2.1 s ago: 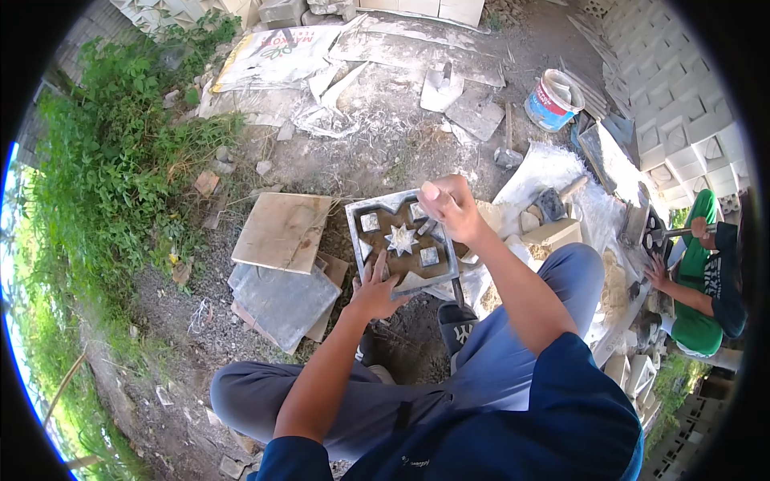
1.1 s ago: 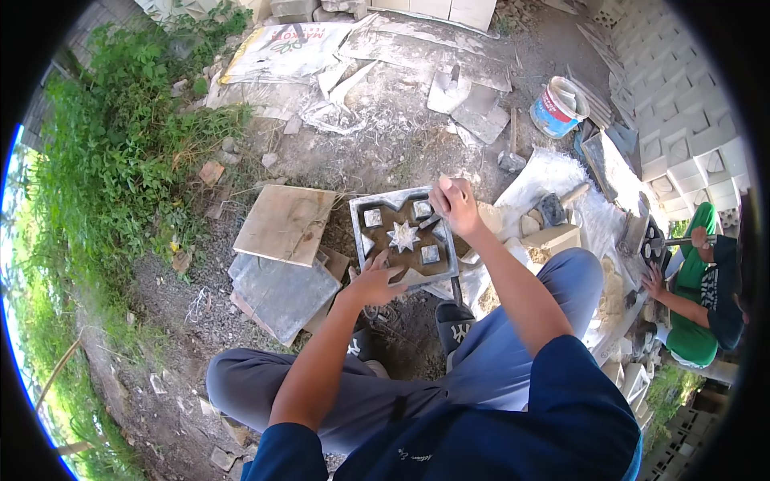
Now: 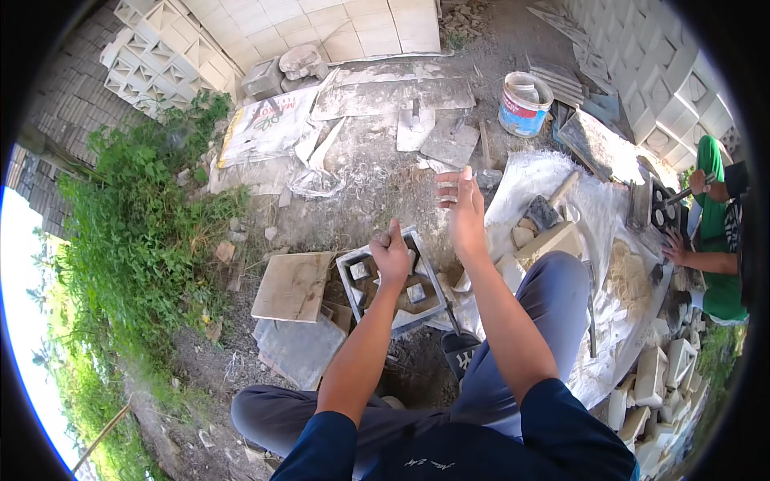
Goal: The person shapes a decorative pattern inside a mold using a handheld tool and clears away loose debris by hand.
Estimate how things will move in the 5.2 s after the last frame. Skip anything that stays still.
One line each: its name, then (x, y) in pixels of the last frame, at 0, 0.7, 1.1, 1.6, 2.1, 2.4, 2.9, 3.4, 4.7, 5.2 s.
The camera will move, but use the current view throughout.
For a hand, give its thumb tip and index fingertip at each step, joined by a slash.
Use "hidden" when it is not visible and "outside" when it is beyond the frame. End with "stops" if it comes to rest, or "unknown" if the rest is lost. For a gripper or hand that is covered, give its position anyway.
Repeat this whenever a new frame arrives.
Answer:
small hammer with wooden handle: (383, 242) (382, 256) (378, 250) (382, 256) (387, 273) (401, 271) (401, 268) (403, 264) (417, 278) (410, 287)
left hand: (391, 219)/(392, 248) (389, 232)/(391, 256) (383, 228)/(386, 246) (397, 234)/(397, 251) (351, 274)/(392, 275) (370, 276)/(402, 281) (360, 264)/(399, 278) (377, 246)/(404, 274) (417, 309)/(389, 271) (415, 304)/(390, 270)
right hand: (470, 170)/(442, 178) (484, 164)/(455, 178) (481, 162)/(451, 176) (474, 167)/(449, 182) (461, 171)/(438, 189) (457, 176)/(435, 194) (446, 178)/(430, 195) (453, 176)/(435, 192) (399, 258)/(417, 277) (409, 250)/(419, 279)

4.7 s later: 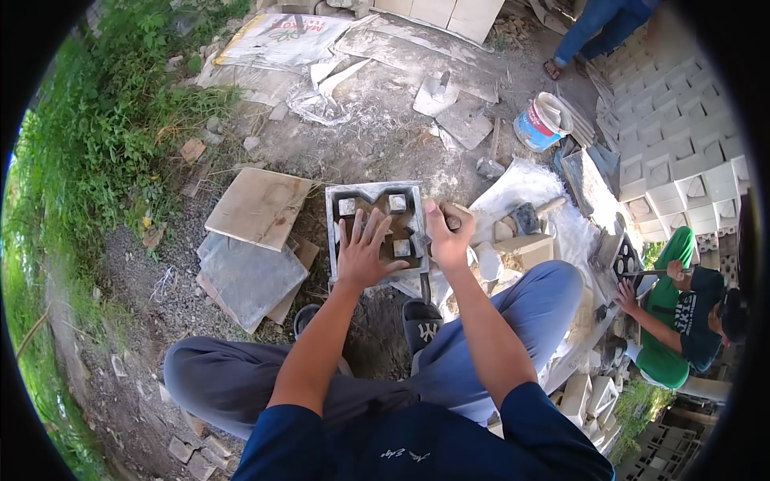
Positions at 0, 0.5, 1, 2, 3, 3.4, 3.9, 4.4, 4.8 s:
small hammer with wooden handle: (440, 228) (430, 236) (430, 238) (419, 205) (417, 198) (412, 205) (426, 205) (425, 201) (420, 199)
left hand: (406, 264)/(389, 216) (402, 259)/(390, 216) (403, 257)/(391, 215) (402, 259)/(364, 212) (404, 258)/(367, 212) (404, 257)/(369, 211) (403, 257)/(367, 210) (403, 255)/(368, 210) (380, 247)/(363, 211)
right hand: (431, 202)/(437, 229) (442, 198)/(440, 230) (429, 210)/(430, 236) (416, 165)/(415, 193) (405, 164)/(411, 194) (399, 175)/(405, 201) (423, 171)/(417, 196) (416, 164)/(415, 191) (407, 171)/(414, 197)

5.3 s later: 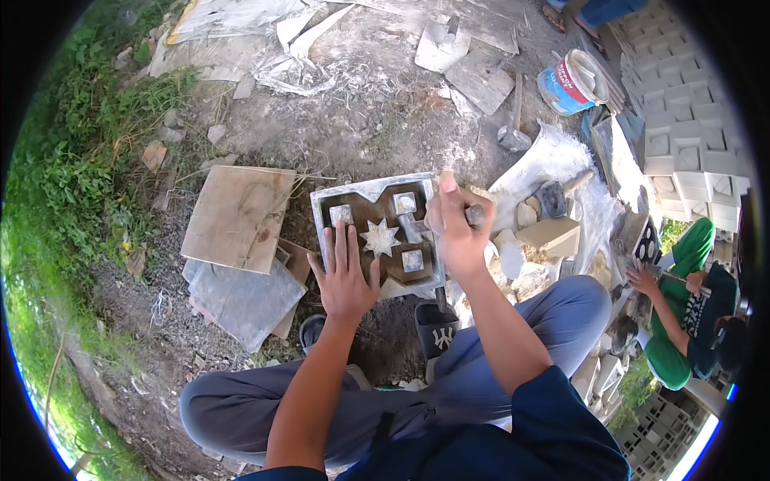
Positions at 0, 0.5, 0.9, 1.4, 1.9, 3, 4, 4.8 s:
small hammer with wooden handle: (433, 224) (429, 221) (441, 220) (431, 228) (435, 240) (442, 244) (453, 241) (452, 259)
right hand: (443, 179)/(447, 219) (449, 179)/(438, 220) (463, 174)/(448, 205) (486, 208)/(446, 220) (494, 255)/(443, 246) (469, 257)/(427, 241) (434, 204)/(442, 240) (420, 254)/(420, 250)

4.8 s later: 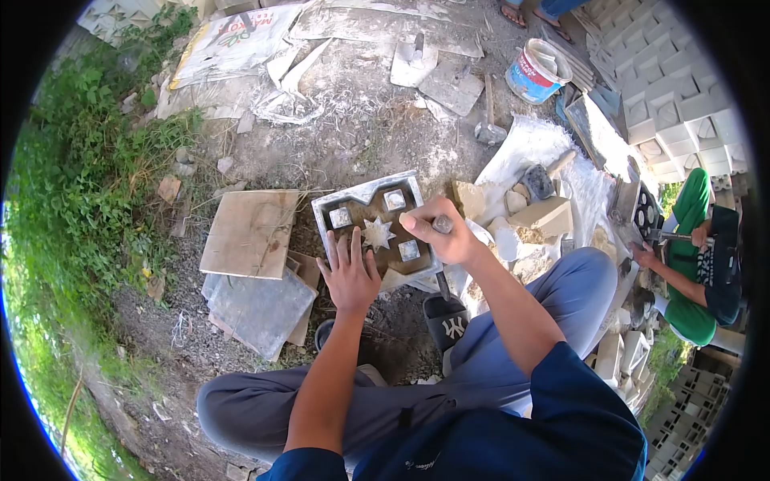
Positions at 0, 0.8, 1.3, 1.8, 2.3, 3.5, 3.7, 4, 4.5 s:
small hammer with wooden handle: (431, 225) (431, 220) (418, 235) (422, 240) (417, 242) (386, 285) (379, 283) (379, 274) (393, 274)
right hand: (401, 222)/(404, 224) (437, 185)/(436, 221) (413, 217)/(420, 243) (385, 233)/(420, 248) (384, 227)/(410, 245) (402, 265)/(401, 268) (398, 257)/(408, 277) (386, 252)/(399, 273) (384, 248)/(396, 270)

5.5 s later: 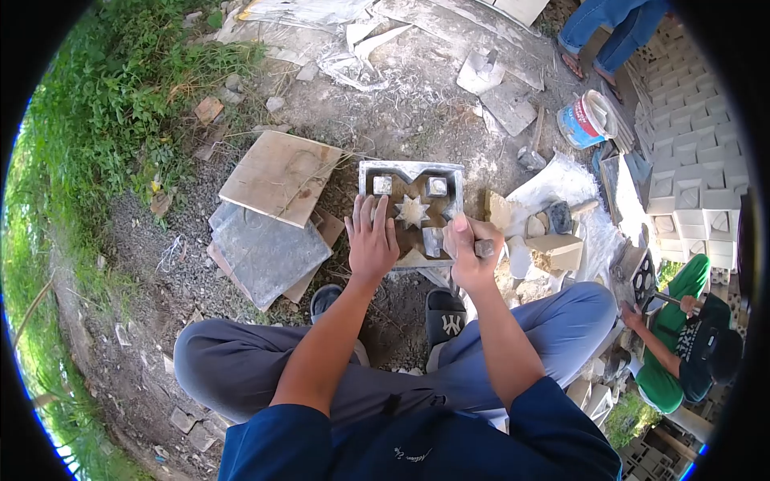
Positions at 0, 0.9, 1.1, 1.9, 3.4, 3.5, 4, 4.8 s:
small hammer with wooden handle: (456, 245) (446, 244) (455, 239) (440, 238) stops
left hand: (388, 222)/(384, 198) (367, 215)/(360, 194) (368, 214)/(360, 193) (369, 208)/(359, 191) stops
right hand: (456, 217)/(458, 246) (434, 228)/(447, 250) (458, 213)/(462, 247) (434, 217)/(448, 243) (423, 219)/(431, 238) (415, 224)/(429, 240) (415, 227)/(429, 241) (420, 224)/(433, 240)

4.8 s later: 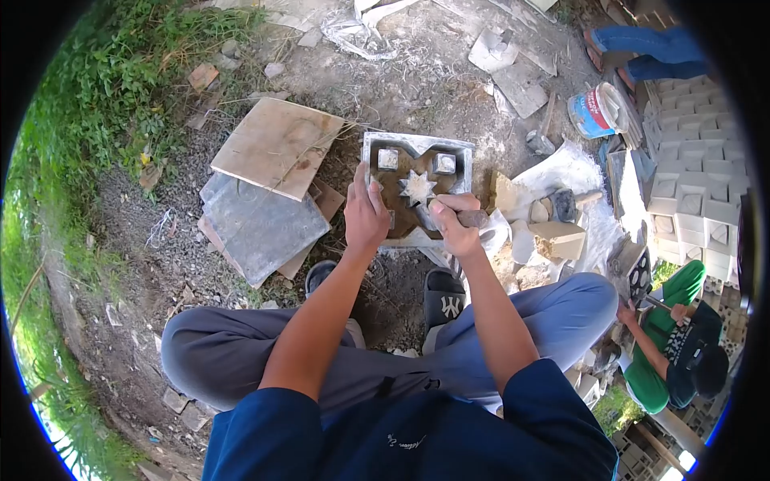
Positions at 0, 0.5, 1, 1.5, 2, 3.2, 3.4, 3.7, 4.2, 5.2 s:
small hammer with wooden handle: (449, 218) (448, 215) (448, 217) (443, 222) (470, 221) (444, 226) (448, 223) (450, 228) (451, 223) (453, 214)
right hand: (432, 204)/(443, 222) (430, 204)/(433, 219) (427, 204)/(433, 216) (430, 203)/(446, 227) (473, 195)/(477, 228) (479, 205)/(472, 244) (475, 192)/(471, 237) (479, 205)/(478, 242) (454, 190)/(458, 228) (456, 180)/(466, 218)

